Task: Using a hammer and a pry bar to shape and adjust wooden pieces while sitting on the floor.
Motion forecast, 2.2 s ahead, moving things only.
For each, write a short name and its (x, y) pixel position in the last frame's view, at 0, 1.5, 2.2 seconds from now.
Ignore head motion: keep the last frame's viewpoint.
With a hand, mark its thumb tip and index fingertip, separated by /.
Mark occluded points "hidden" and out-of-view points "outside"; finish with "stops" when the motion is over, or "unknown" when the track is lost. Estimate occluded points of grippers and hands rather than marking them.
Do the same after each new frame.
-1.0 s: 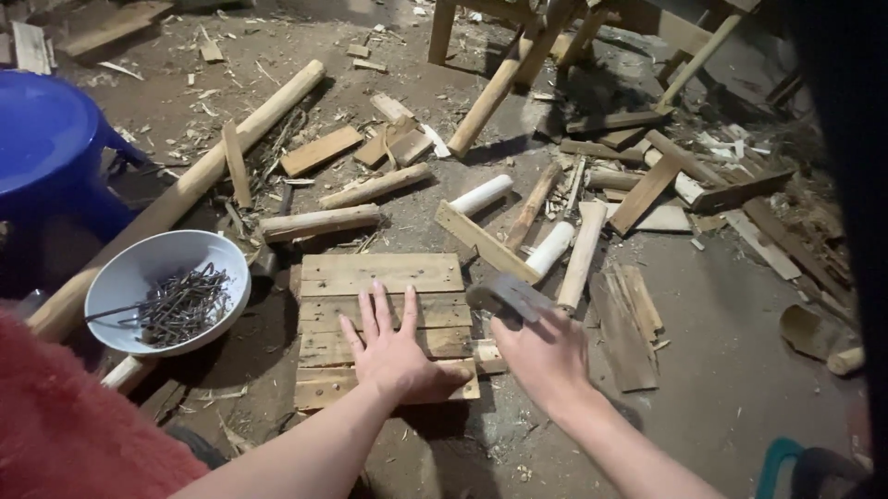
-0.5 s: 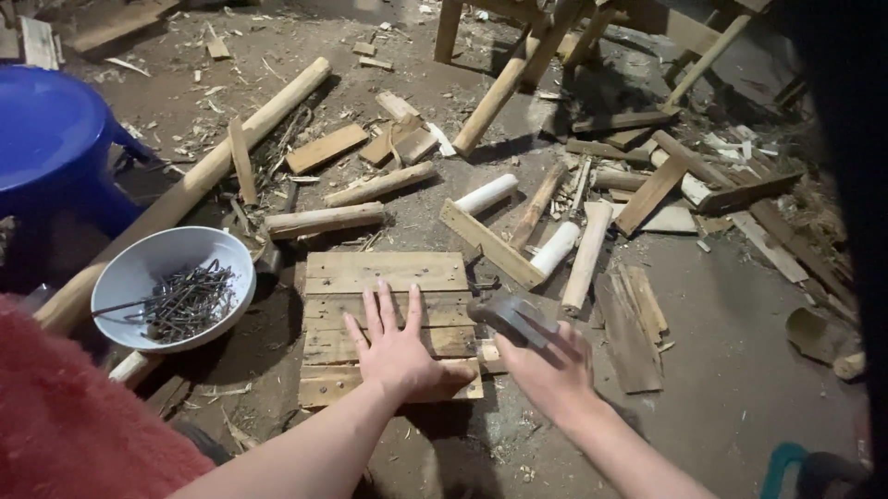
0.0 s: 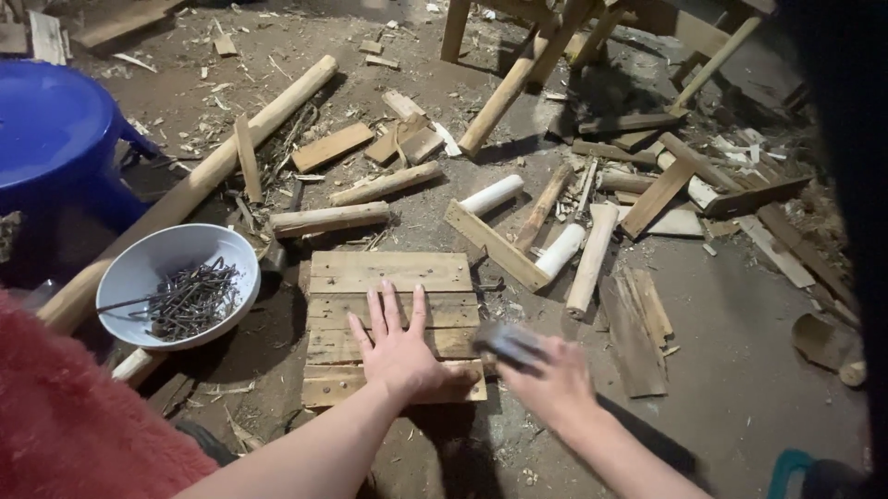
metal claw hammer: (511, 347) (515, 346) (527, 335)
right hand: (507, 350)/(508, 336) (513, 356)/(518, 366) (513, 341)/(511, 346)

